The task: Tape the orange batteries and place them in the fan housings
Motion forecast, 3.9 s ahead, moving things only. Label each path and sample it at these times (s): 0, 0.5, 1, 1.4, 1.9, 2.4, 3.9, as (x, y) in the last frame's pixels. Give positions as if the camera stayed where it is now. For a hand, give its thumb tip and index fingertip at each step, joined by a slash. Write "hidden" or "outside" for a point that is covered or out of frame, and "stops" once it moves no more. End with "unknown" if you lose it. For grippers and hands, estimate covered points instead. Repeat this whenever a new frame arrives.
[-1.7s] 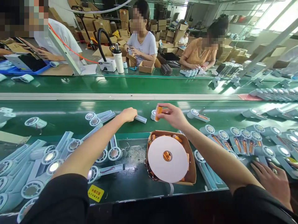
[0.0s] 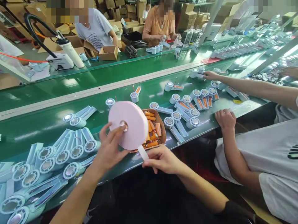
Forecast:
white foam tape roll: (128, 125) (115, 134) (133, 142) (129, 141) (126, 136) (140, 129) (145, 133)
orange battery: hidden hidden hidden (148, 147) (161, 148) (171, 123) (118, 111)
light blue fan housing: (81, 118) (81, 118) (81, 118) (81, 118) (81, 118) (81, 118) (121, 112)
left hand: (128, 145)/(126, 126) (117, 152)/(115, 138) (125, 160)/(132, 147) (123, 156)/(131, 146) (136, 151)/(133, 137) (140, 147)/(138, 128) (126, 108)/(125, 108)
right hand: (142, 169)/(139, 165) (156, 131)/(156, 129) (162, 141)/(173, 137) (155, 149)/(161, 139) (161, 133)/(162, 126) (186, 109)/(188, 103) (130, 114)/(129, 112)

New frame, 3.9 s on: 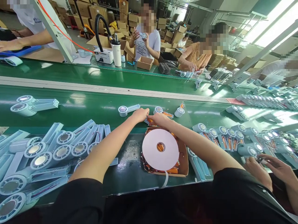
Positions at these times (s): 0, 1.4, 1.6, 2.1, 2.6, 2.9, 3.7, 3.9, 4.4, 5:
white foam tape roll: (160, 149) (118, 140) (127, 142) (141, 146) (143, 148) (148, 150) (150, 145) (153, 145) (162, 168) (161, 155)
orange battery: (150, 120) (187, 129) stops
orange battery: hidden hidden hidden hidden (223, 148) (215, 164) (215, 175) (216, 176) (293, 175) (263, 184)
light blue fan housing: (145, 119) (179, 128) (179, 128) (179, 128) (179, 128) (179, 128) (179, 128) (179, 128) (179, 128) (181, 116)
left hand: (149, 116)/(147, 116) (131, 161)/(122, 143) (135, 162)/(131, 145) (141, 165)/(145, 151) (139, 167)/(146, 152) (137, 167)/(152, 154) (137, 160)/(158, 153) (141, 159)/(160, 151) (155, 180)/(164, 164) (178, 118)/(178, 115)
right hand: (151, 124)/(149, 121) (170, 133)/(168, 130) (172, 129)/(169, 130) (176, 132)/(172, 130) (202, 140)/(191, 138) (182, 158)/(177, 148) (183, 166)/(180, 159) (183, 164)/(182, 156) (240, 152)/(238, 149) (229, 178)/(228, 165)

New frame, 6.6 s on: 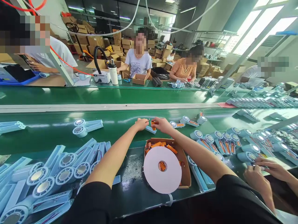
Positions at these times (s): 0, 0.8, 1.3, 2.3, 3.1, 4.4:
white foam tape roll: (162, 169) (162, 169) (158, 158) (148, 157) (153, 161) (159, 160)
orange battery: (153, 126) (161, 131) (189, 142) stops
orange battery: hidden hidden hidden (182, 159) (188, 153) (176, 129)
light blue fan housing: hidden (154, 127) (173, 132) stops
light blue fan housing: (87, 129) (87, 129) (87, 129) (87, 129) (87, 129) (155, 130)
right hand: (152, 126)/(150, 123) (158, 127)/(156, 129) (182, 197)/(174, 185) (185, 162)/(177, 150) (186, 159)/(186, 149) (176, 132)/(177, 123)

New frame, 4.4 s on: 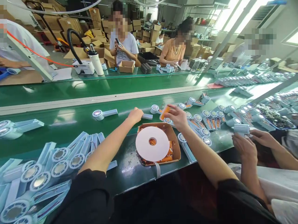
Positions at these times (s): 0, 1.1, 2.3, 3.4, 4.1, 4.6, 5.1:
white foam tape roll: (152, 143) (152, 143) (124, 136) (140, 141) (154, 140) stops
orange battery: (164, 113) hidden (173, 114) stops
orange battery: hidden hidden hidden (194, 160) (228, 122) (209, 130) (148, 107)
light blue fan housing: (143, 116) (148, 115) (168, 111) stops
light blue fan housing: (103, 114) (103, 114) (103, 114) (103, 114) (103, 114) (136, 112) (142, 113)
left hand: (141, 118)/(141, 119) (150, 112)/(148, 111) (133, 153)/(125, 138) (129, 154)/(142, 146) (161, 162)/(157, 141) (134, 114)/(136, 112) (142, 117)/(141, 117)
right hand: (164, 115)/(166, 107) (150, 120)/(150, 118) (157, 137)/(151, 135) (165, 150)/(159, 140) (218, 116)/(217, 114) (192, 126)/(195, 120) (148, 112)/(147, 109)

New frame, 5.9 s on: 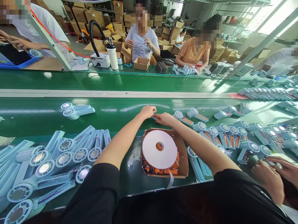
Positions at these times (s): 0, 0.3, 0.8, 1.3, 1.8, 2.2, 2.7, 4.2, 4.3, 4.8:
white foam tape roll: (159, 148) (159, 148) (154, 149) (130, 137) (140, 145) (146, 150) (149, 148) (162, 153) stops
orange battery: (155, 118) (160, 114) (183, 115) stops
orange battery: hidden hidden hidden hidden (186, 155) (220, 188) (229, 190) (230, 167) (212, 144) (155, 116)
light blue fan housing: (152, 115) (156, 114) (179, 119) stops
light blue fan housing: (77, 112) (77, 112) (77, 112) (77, 112) (77, 112) (77, 112) (77, 112) (120, 113) (132, 114) (146, 121)
left hand: (157, 114)/(154, 113) (158, 111)/(155, 110) (150, 172)/(155, 149) (133, 155)/(131, 139) (134, 162)/(141, 148) (134, 163)/(149, 154) (141, 164)/(154, 152) (127, 115)/(126, 108) (131, 117)/(132, 115) (144, 122)/(143, 120)
right hand: (156, 121)/(154, 117) (161, 116)/(158, 113) (180, 168)/(177, 160) (160, 176)/(155, 173) (169, 143)/(170, 136) (178, 152)/(172, 140) (181, 152)/(181, 134) (207, 156)/(210, 148) (192, 137)/(195, 129) (153, 120)/(150, 116)

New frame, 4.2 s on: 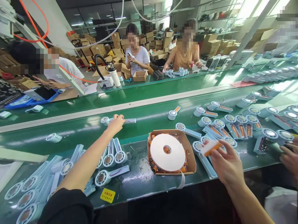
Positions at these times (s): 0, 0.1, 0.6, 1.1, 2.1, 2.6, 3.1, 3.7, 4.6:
white foam tape roll: (167, 151) (167, 151) (167, 151) (167, 151) (165, 151) (137, 147) (133, 151) (149, 155) (155, 154)
orange battery: (212, 147) (190, 129) (153, 118) (151, 123) (167, 123) stops
light blue fan housing: (124, 121) (136, 121) (148, 124) (149, 124) (162, 125) stops
left hand: (132, 122)/(130, 117) (136, 124)/(137, 122) (148, 126)/(148, 125) (154, 123)/(153, 121) (167, 172)/(169, 154) (149, 164)/(142, 145) (142, 166)/(136, 149) (144, 171)/(152, 159) (144, 167)/(157, 160)
right hand: (210, 148)/(214, 141) (191, 132)/(194, 124) (156, 123)/(153, 119) (157, 126)/(153, 122) (195, 159)/(191, 164) (173, 215)/(178, 221) (168, 156)/(162, 151) (178, 147)/(180, 144) (181, 157)/(171, 141)

